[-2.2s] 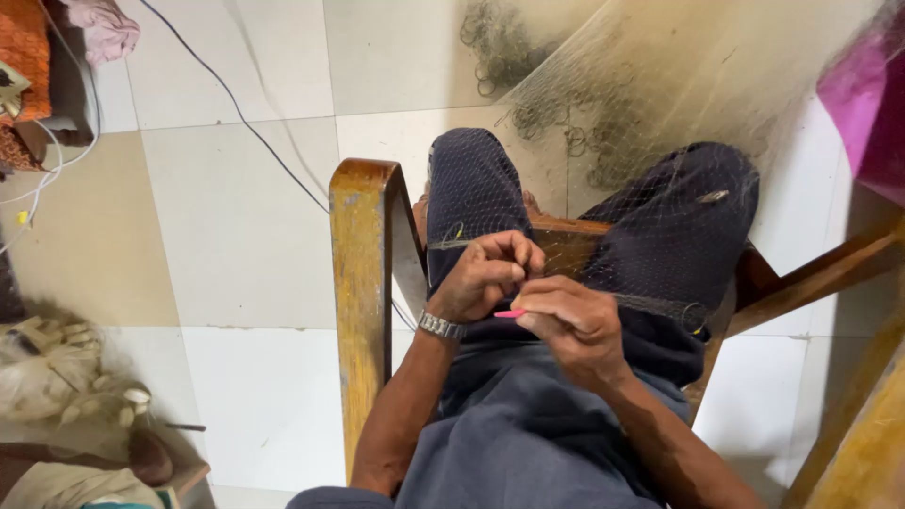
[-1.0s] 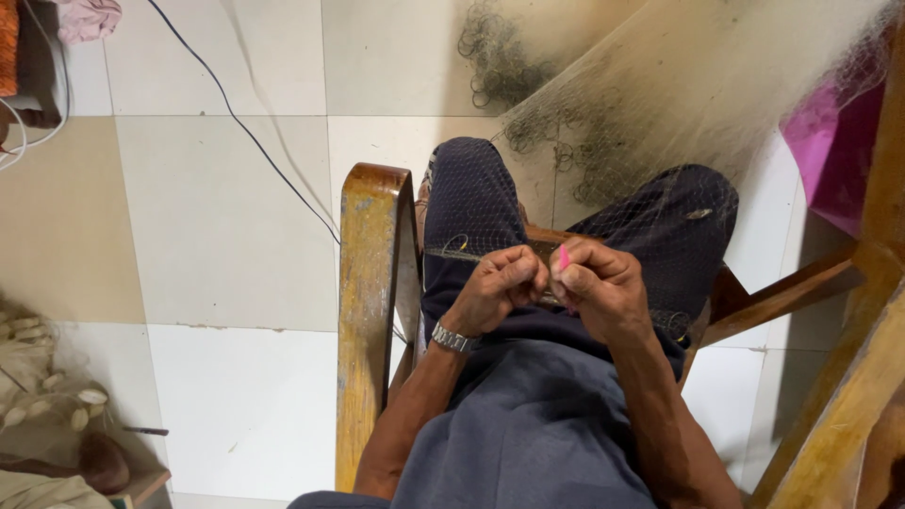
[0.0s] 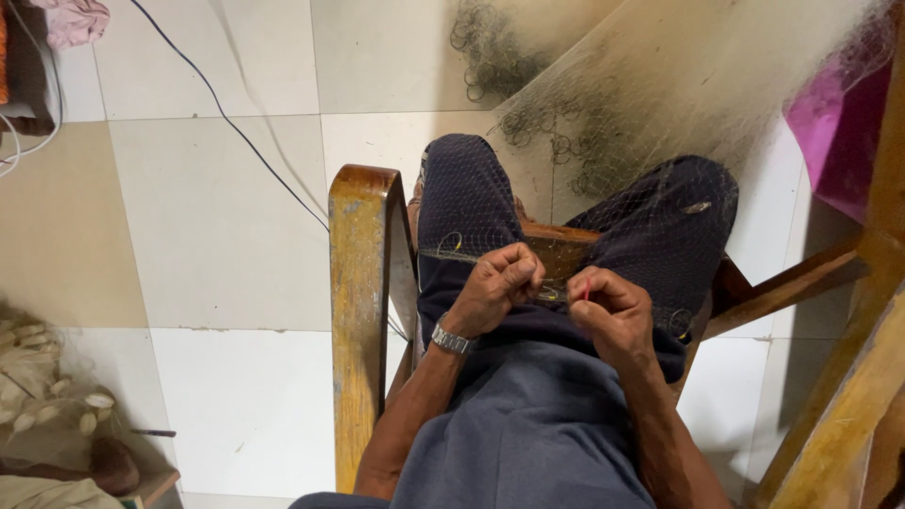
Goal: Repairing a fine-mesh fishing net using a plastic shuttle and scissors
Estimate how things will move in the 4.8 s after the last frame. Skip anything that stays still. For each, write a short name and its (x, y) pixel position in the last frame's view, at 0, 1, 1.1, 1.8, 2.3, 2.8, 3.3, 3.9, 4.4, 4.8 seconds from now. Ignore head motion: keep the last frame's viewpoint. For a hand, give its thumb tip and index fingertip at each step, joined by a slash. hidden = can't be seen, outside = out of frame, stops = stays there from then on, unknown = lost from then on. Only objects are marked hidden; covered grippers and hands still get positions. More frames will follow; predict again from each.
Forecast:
pink plastic netting shuttle: (585, 294) (569, 294) (567, 292) (566, 291) (563, 296) (608, 336) (407, 199) (337, 153) (517, 103) (527, 117)
fine-mesh fishing net: (639, 123) (628, 116) (620, 114) (596, 117) (607, 117) (595, 114) (617, 108) (592, 108) (655, 113) (662, 111)
left hand: (536, 260)/(531, 277) (535, 264)/(531, 282) (533, 265)/(528, 282) (530, 287)/(515, 279) (533, 284)/(516, 275) (524, 281)/(500, 276) (522, 294)/(516, 302) (505, 280)/(503, 278) (509, 293)/(503, 275) (520, 284)/(522, 259)
right hand: (569, 304)/(572, 302) (547, 297)/(543, 300) (538, 297)/(529, 297) (541, 287)/(536, 284) (544, 295)/(540, 299) (593, 336)/(571, 334) (401, 206)/(381, 221) (339, 148)/(323, 163) (521, 77)/(491, 82) (520, 110)/(494, 111)

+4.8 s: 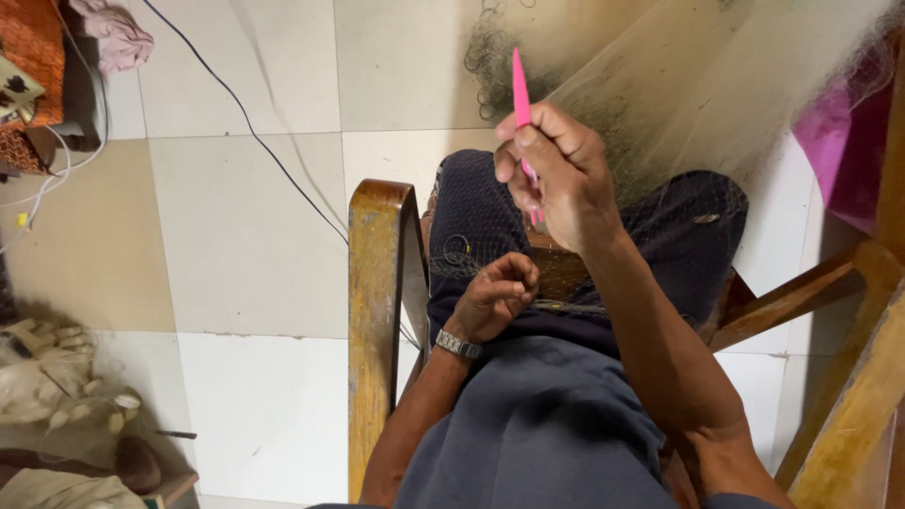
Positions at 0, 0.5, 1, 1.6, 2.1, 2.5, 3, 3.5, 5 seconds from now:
pink plastic netting shuttle: (526, 137) (465, 157) (347, 266) (346, 315) (345, 274) (339, 275) (552, 161) (550, 293) (537, 250)
fine-mesh fishing net: (658, 130) (664, 124) (670, 130) (676, 129) (668, 127) (669, 128) (680, 122) (673, 130) (668, 125)
left hand: (525, 291)/(528, 268) (513, 278)/(519, 275) (535, 283)/(531, 275) (516, 255)/(514, 261) (519, 276)/(506, 264) (517, 267)/(505, 261) (521, 262)/(507, 252) (519, 257)/(508, 251) (528, 276)/(520, 265)
right hand: (520, 131)/(497, 132) (470, 161)/(442, 158) (364, 273)/(339, 258) (357, 317)/(331, 309) (360, 279)/(331, 265) (362, 290)/(354, 289) (526, 228)/(492, 231) (552, 306)/(549, 297) (535, 258)/(540, 255)

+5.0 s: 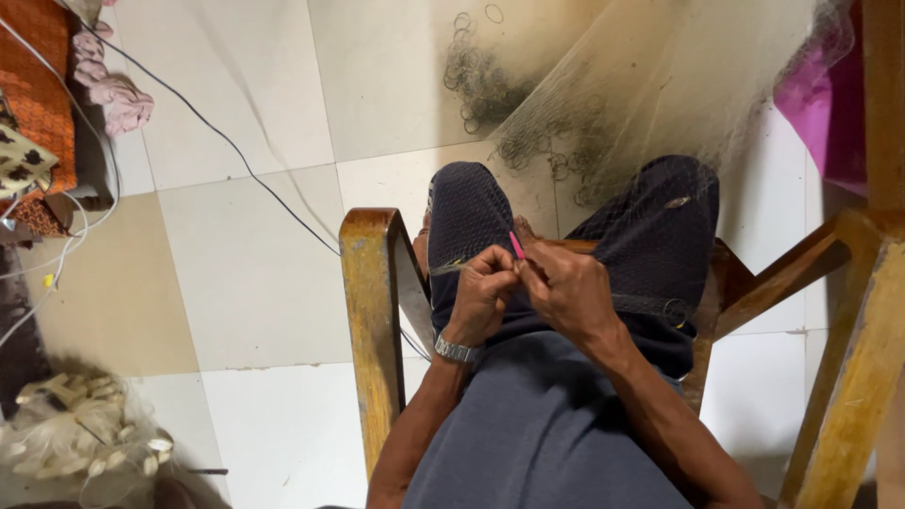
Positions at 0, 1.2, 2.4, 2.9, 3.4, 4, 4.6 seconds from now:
pink plastic netting shuttle: (520, 254) (371, 365) (338, 311) (349, 322) (351, 337) (346, 340) (339, 371)
fine-mesh fishing net: (632, 120) (642, 124) (642, 130) (647, 141) (654, 142) (651, 138) (640, 134)
left hand: (519, 280)/(509, 270) (513, 280)/(500, 274) (505, 281)/(494, 271) (516, 306)/(504, 294) (527, 293)/(502, 295) (508, 298)/(502, 293) (501, 294)/(505, 298)
right hand: (520, 263)/(524, 258) (396, 362)/(368, 362) (371, 306)/(332, 294) (381, 320)/(346, 306) (377, 333)/(346, 330) (379, 338)/(349, 334) (377, 361)/(358, 365)

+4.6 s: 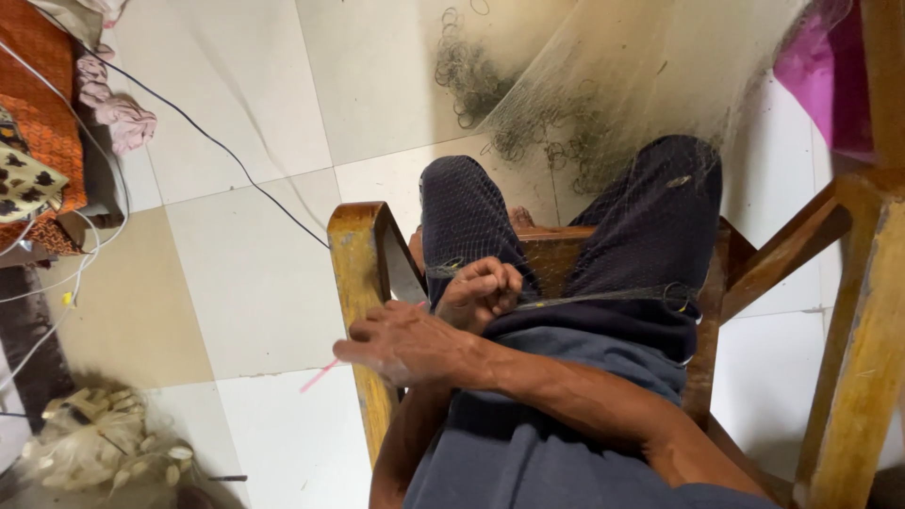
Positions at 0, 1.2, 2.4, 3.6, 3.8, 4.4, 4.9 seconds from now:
pink plastic netting shuttle: (334, 363) (532, 287) (369, 329) (385, 335) (535, 208) (550, 293) (548, 289)
fine-mesh fishing net: (625, 109) (615, 109) (596, 116) (598, 119) (608, 112) (619, 111) (625, 109)
left hand: (495, 281)/(500, 285) (506, 269)/(507, 274) (400, 294)/(401, 295) (432, 281)/(423, 271) (509, 281)/(507, 282) (516, 272)/(514, 275) (519, 274)/(520, 276)
right hand: (371, 353)/(352, 357) (540, 290)/(534, 277) (379, 317)/(363, 317) (416, 300)/(408, 299) (546, 227)/(535, 222) (560, 298)/(556, 292) (556, 293)/(552, 288)

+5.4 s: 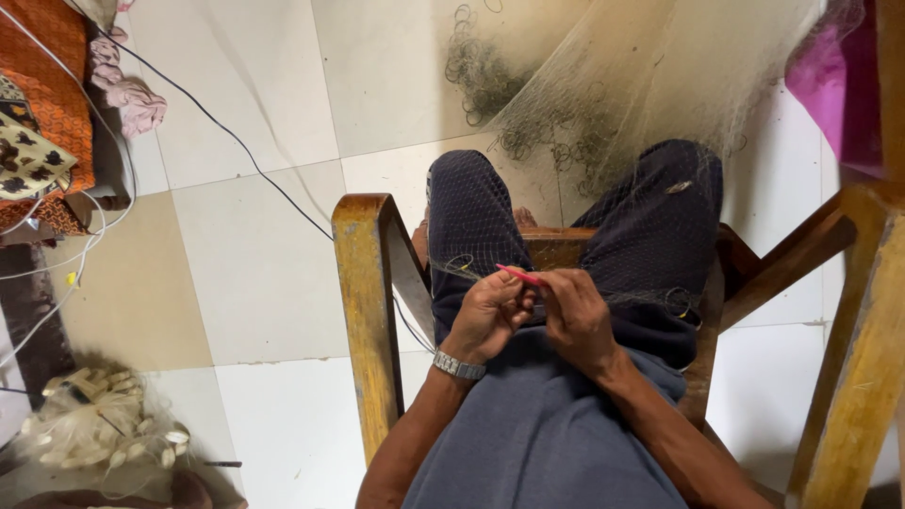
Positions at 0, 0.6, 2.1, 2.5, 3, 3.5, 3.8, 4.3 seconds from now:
pink plastic netting shuttle: (532, 280) (516, 266) (359, 341) (342, 349) (342, 336) (355, 307) (408, 322) (553, 283)
fine-mesh fishing net: (632, 113) (622, 107) (620, 113) (615, 112) (616, 112) (619, 112) (616, 111) (611, 110)
left hand: (522, 280)/(523, 279) (523, 276)/(523, 279) (506, 298)/(502, 292) (494, 299)/(494, 295) (502, 307)/(495, 294) (501, 279)/(497, 287) (499, 273)/(493, 279) (510, 268)/(505, 277)
right hand: (543, 285)/(538, 275) (526, 267)/(517, 248) (365, 341)/(341, 329) (361, 355)/(338, 336) (357, 345)/(334, 319) (375, 319)/(351, 310) (406, 341)/(388, 327) (570, 287)/(551, 276)

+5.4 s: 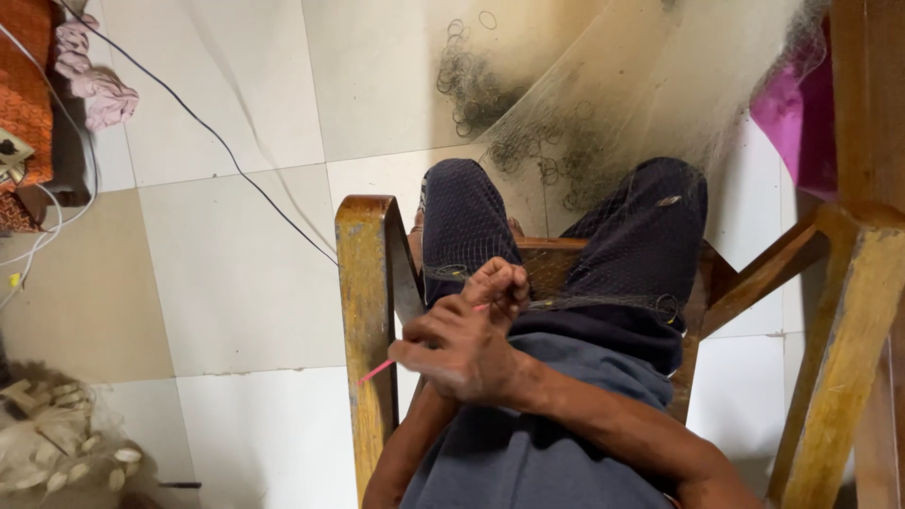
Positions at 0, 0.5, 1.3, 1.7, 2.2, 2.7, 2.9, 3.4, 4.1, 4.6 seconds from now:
pink plastic netting shuttle: (402, 356) (360, 344) (547, 136) (528, 143) (615, 152) (643, 198) (642, 197) (559, 166) (498, 193) (632, 187)
fine-mesh fishing net: (622, 120) (619, 118) (645, 120) (644, 123) (654, 106) (656, 105) (661, 105) (666, 110) (661, 107) (655, 101)
left hand: (513, 268)/(507, 276) (508, 277)/(507, 286) (517, 299)/(517, 280) (516, 296)/(517, 280) (496, 279)/(497, 268) (478, 270)/(476, 261) (475, 266)/(475, 257) (480, 271)/(480, 264) (513, 282)/(509, 270) (483, 264)/(479, 255)
right hand: (416, 363)/(386, 351) (370, 340)/(338, 342) (543, 131)/(534, 119) (532, 154)/(519, 148) (613, 157)/(601, 148) (643, 202)/(635, 194) (643, 202)/(637, 196) (561, 171)/(553, 175) (504, 198)/(492, 201) (632, 196)/(626, 190)

